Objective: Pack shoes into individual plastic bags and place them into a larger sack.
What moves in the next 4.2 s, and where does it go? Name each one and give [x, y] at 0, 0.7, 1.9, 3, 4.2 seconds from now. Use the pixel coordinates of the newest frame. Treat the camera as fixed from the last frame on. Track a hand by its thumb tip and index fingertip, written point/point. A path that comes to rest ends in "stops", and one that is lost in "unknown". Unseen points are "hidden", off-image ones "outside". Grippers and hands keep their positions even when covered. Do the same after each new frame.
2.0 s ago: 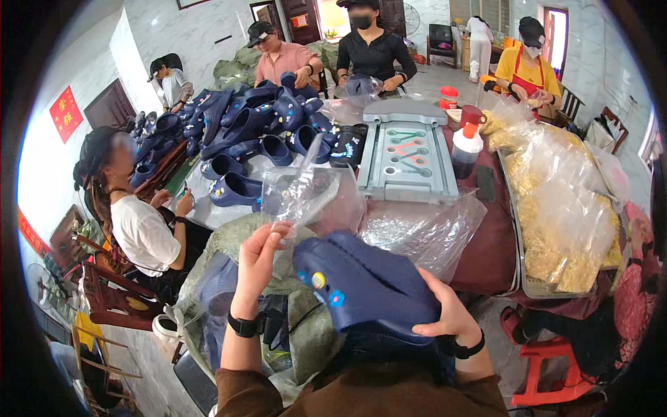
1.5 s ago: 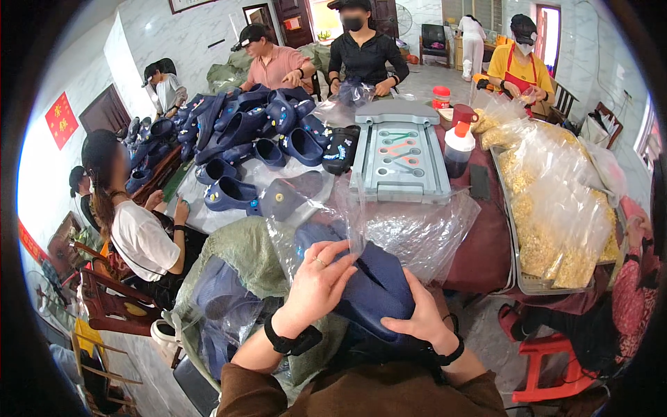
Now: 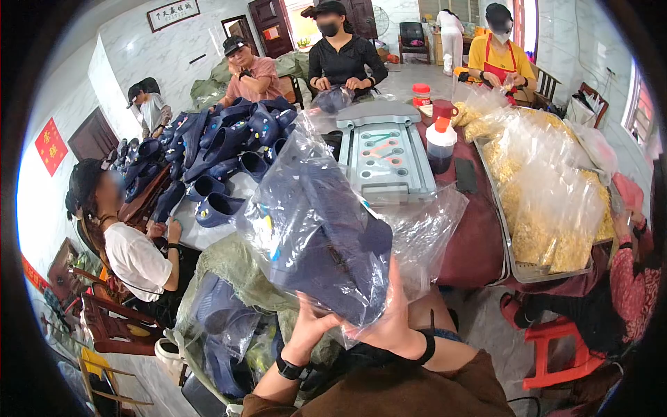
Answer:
pair of navy clogs with charms: [323, 238] [345, 234] [354, 235] [360, 234] [351, 228]
clear plastic bag: [318, 224] [345, 232] [360, 237] [362, 238] [349, 229]
left hand: [338, 317]/[309, 276] [344, 279]/[306, 251] [357, 292]/[333, 256] [358, 292]/[357, 263] [352, 276]/[337, 249]
right hand: [342, 320]/[389, 255] [352, 289]/[370, 245] [393, 226]/[398, 220] [398, 269]/[403, 253] [348, 312]/[344, 286]

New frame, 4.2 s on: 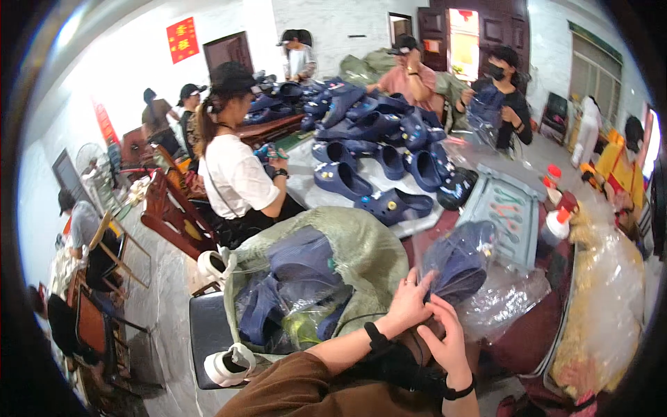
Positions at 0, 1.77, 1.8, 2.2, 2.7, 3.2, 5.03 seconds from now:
pair of navy clogs with charms: [459, 261] [330, 306] [334, 306] [316, 302] [342, 313] hidden hidden
clear plastic bag: [456, 261] [331, 303] [333, 302] [316, 302] [342, 313] hidden hidden
green woven sack: [318, 276] [330, 282] [330, 282] [331, 284] [337, 284] [341, 273] [341, 273]
left hand: [431, 300]/[434, 271] [281, 309]/[304, 295] [287, 313]/[311, 298] [284, 343]/[308, 302] [322, 322]/[335, 294] [460, 350]/[497, 312] [334, 166]/[305, 168]
right hand: [419, 328]/[429, 305] [392, 355]/[395, 348] [392, 354]/[395, 348] [354, 357]/[354, 348] [374, 324]/[371, 299] [338, 340]/[323, 309] [481, 306]/[483, 304]

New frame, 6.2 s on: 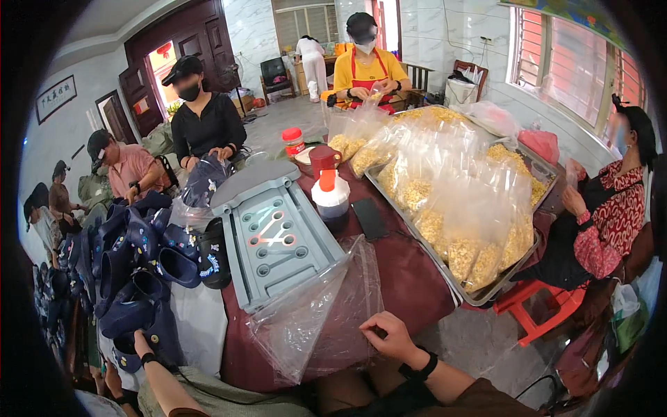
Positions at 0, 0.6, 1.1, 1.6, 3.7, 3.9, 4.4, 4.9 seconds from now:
navy clog with round yellow charm: [162, 323] [157, 306] [268, 298] [268, 341] [387, 291] [379, 296] [375, 296] [380, 285]
navy clog with white and blue charms: [130, 315] [121, 291] [211, 242] [321, 291] [333, 323] [333, 326] [342, 320] [354, 319]
left hand: [138, 327]/[145, 333] [133, 311]/[123, 307] [219, 308]/[219, 283] [291, 338]/[306, 317] [359, 365]/[347, 349] [357, 364]/[348, 343] [357, 360]/[359, 342] [380, 360]/[375, 336]
right hand: [366, 331]/[365, 327] [364, 329]/[364, 327] [366, 322]/[364, 318] [367, 322]/[362, 297] [389, 339]/[388, 333] [391, 340]/[382, 329] [365, 374]/[403, 313] [372, 363]/[400, 310]

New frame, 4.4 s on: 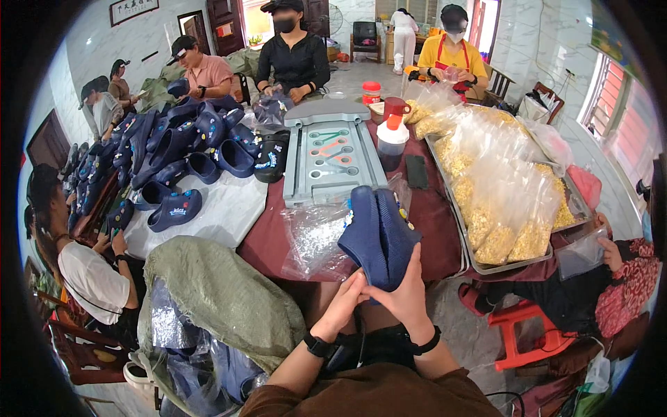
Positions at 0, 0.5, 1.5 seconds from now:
navy clog with round yellow charm: [397, 236] [404, 230] [462, 228]
navy clog with white and blue charms: [365, 236] [376, 235] [438, 228]
clear plastic bag: [325, 240] [325, 240] [343, 247]
left hand: [364, 274]/[370, 264] [386, 274]/[387, 258] [359, 293]/[377, 283]
right hand: [366, 288]/[419, 243] [375, 281]/[417, 241] [449, 274]/[472, 245]

